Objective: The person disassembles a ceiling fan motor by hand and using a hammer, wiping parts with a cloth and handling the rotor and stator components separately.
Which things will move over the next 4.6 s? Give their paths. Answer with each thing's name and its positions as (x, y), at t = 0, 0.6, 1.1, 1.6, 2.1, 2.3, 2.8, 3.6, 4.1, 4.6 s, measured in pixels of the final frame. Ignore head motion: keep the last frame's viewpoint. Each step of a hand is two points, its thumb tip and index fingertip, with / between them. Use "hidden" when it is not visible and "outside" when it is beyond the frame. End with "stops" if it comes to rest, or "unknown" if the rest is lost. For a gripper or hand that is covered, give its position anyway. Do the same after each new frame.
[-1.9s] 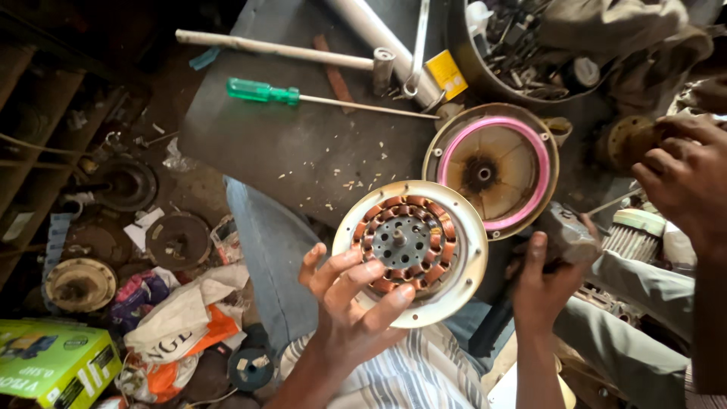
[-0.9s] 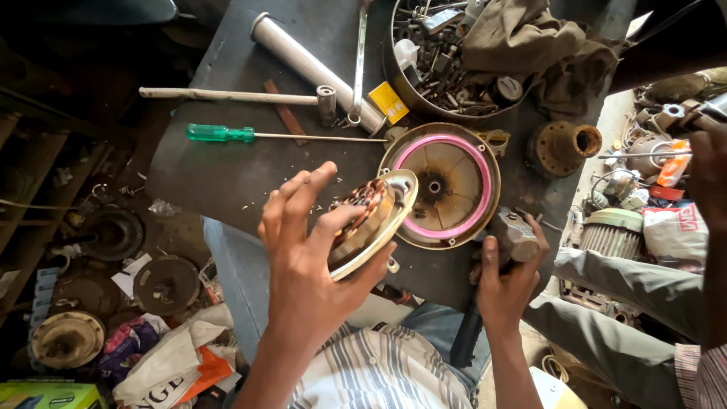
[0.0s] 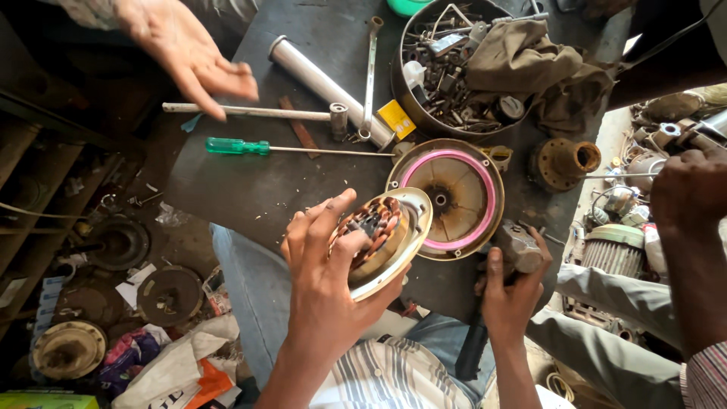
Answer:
fan stator with copper coils in cream housing: (384, 241) (390, 245) (387, 252) (386, 255) (388, 255) (386, 255) (388, 253) (382, 254) (385, 261) (362, 253)
hammer with black grip: (495, 295) (496, 296) (496, 294) (496, 292) (498, 292) (497, 292) (496, 288) (509, 132) (507, 80) (507, 80)
left hand: (403, 266)/(369, 237) (407, 280)/(376, 245) (417, 292)/(376, 262) (416, 295)/(378, 269) (414, 293)/(381, 272) (417, 295)/(378, 268) (411, 294)/(381, 265) (394, 279)/(364, 230) (406, 307)/(379, 250) (259, 287)/(277, 233)
right hand: (493, 249)/(532, 228) (494, 250)/(532, 230) (495, 249)/(531, 229) (495, 245)/(532, 225) (497, 244)/(533, 224) (497, 243)/(534, 225) (493, 243)/(532, 223) (490, 127)/(519, 69) (438, 189)/(436, 170) (415, 234)/(418, 193)

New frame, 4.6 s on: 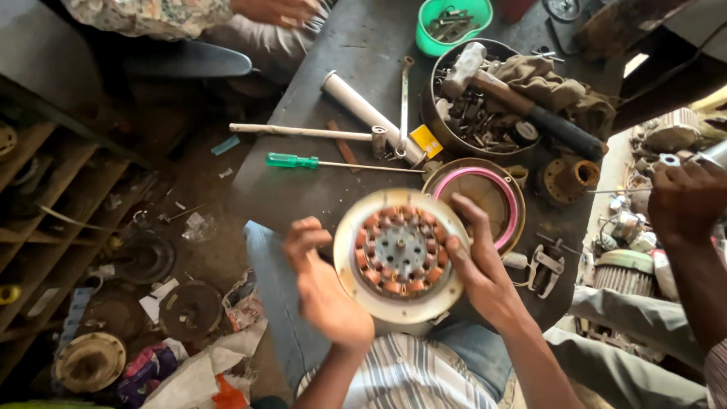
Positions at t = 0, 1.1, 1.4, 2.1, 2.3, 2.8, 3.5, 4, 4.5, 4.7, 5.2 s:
fan stator with copper coils in cream housing: (401, 254) (399, 222) (404, 215) (416, 217) (408, 217) (393, 215) (387, 218) (384, 219) (381, 231) (393, 237) (443, 243)
left hand: (314, 279)/(326, 233) (359, 190)/(359, 180) (362, 186)/(362, 177) (354, 178)/(348, 168) (345, 180)/(339, 169) (351, 180)/(349, 175) (326, 165)/(340, 186) (334, 183)/(346, 175) (299, 207)/(320, 206) (317, 201)/(336, 216) (415, 223)/(384, 178)
right hand: (447, 240)/(449, 203) (429, 231)/(426, 205) (406, 273)/(407, 240) (432, 279)/(447, 245) (431, 278)/(445, 245) (413, 275)/(420, 248) (405, 280)/(412, 252) (439, 236)/(440, 197) (449, 230)/(434, 198) (454, 238)/(442, 204) (471, 248)/(489, 210)

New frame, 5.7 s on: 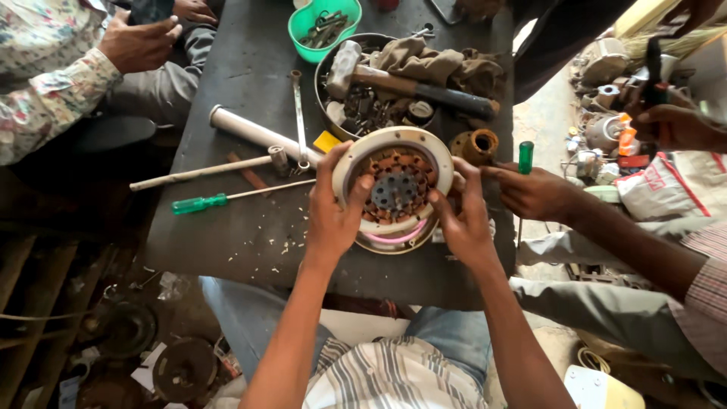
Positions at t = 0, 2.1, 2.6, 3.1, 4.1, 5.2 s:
olive-brown cloth rag: (437, 64) (437, 64) hidden hidden (251, 238) (265, 229)
left hand: (370, 178)/(348, 145) (137, 344)/(133, 296) (220, 319)/(229, 295) (247, 280)/(261, 231) (185, 288)/(208, 265) (191, 281)/(232, 221)
right hand: (431, 192)/(448, 159) (266, 154)/(221, 122) (429, 42)/(422, 32) unknown

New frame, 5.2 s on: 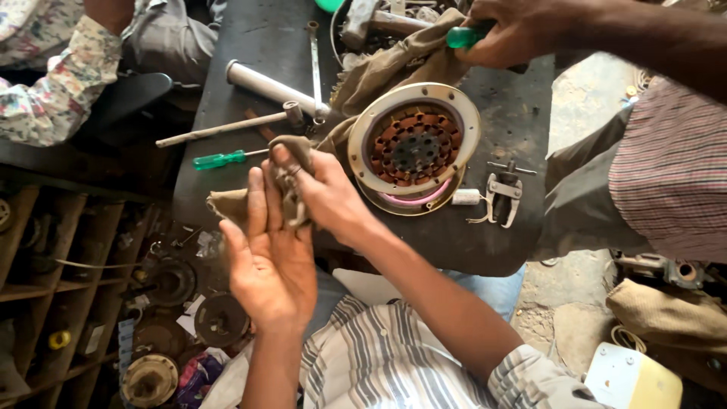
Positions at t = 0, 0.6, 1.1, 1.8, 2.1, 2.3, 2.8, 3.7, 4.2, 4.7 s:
fan stator with copper coils in cream housing: (413, 141) (413, 141) (413, 141) (413, 141) (413, 141) (413, 141) (413, 141) (413, 141) (404, 90) (295, 28)
olive-brown cloth rag: (290, 182) (289, 183) (249, 207) (265, 234) (223, 237) (244, 214) (215, 220) (241, 141) (250, 130) (253, 129)
left hand: (217, 225)/(257, 171) (269, 236)/(280, 206) (219, 256)/(228, 233) (251, 250)/(242, 215) (214, 262)/(222, 228) (254, 245)/(238, 217) (226, 254)/(214, 220) (257, 136)/(233, 117) (280, 141)/(260, 121) (285, 147)/(264, 122)
right hand: (281, 152)/(274, 165) (272, 150)/(264, 165) (242, 261)/(252, 212) (241, 219)/(243, 196) (231, 255)/(224, 197) (246, 211)/(240, 182) (222, 227)/(211, 189) (447, 113)/(450, 88) (427, 42)/(438, 41) outside

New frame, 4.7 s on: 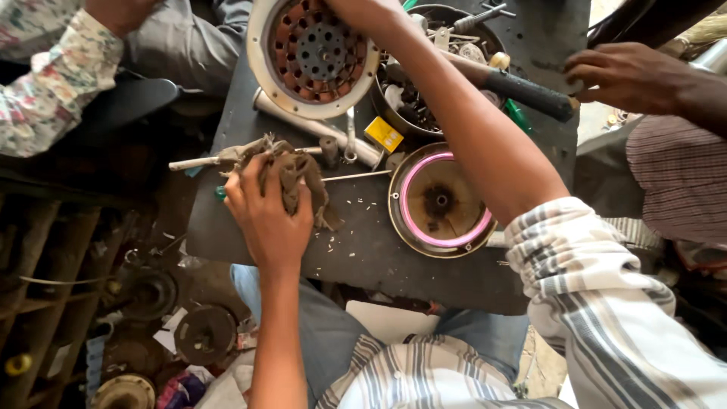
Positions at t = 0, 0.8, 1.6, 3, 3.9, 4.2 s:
fan stator with copper coils in cream housing: (315, 50) (304, 57) (307, 99) stops
left hand: (304, 184)/(285, 158) (300, 182)/(281, 156) (299, 178)/(280, 159) (294, 177)/(274, 157) stops
right hand: outside/(326, 2) (315, 24)/outside (438, 240)/(435, 222) (407, 109)/(414, 102) (431, 218)/(438, 200) (443, 214)/(450, 202)

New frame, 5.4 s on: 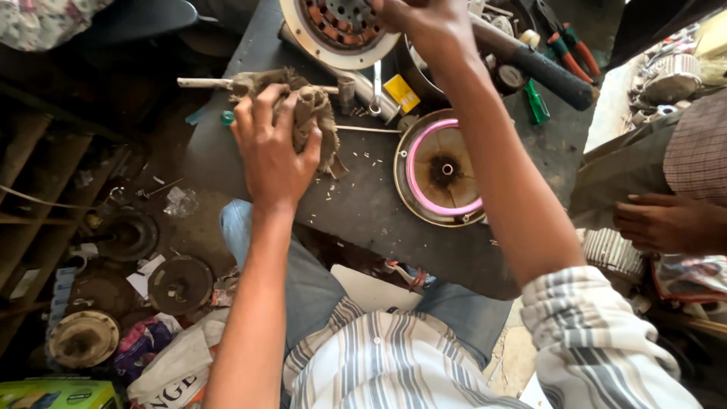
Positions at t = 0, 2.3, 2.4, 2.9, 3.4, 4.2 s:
olive-brown cloth rag: (293, 111) (278, 116) (282, 118) (351, 159) (350, 152) (346, 151)
pink rotor ring: (451, 167) (451, 167) (451, 167) (456, 165) (484, 88) outside
left hand: (314, 125)/(299, 94) (279, 119)/(279, 92) (294, 129)/(289, 106) (392, 185)/(396, 150) (391, 182)/(396, 143) (392, 180)/(391, 141)
right hand: (376, 5)/(380, 4) (494, 101)/(493, 108) (488, 144)/(478, 132) (429, 211)/(439, 192) (475, 131)/(490, 101) (351, 53)/(340, 20)

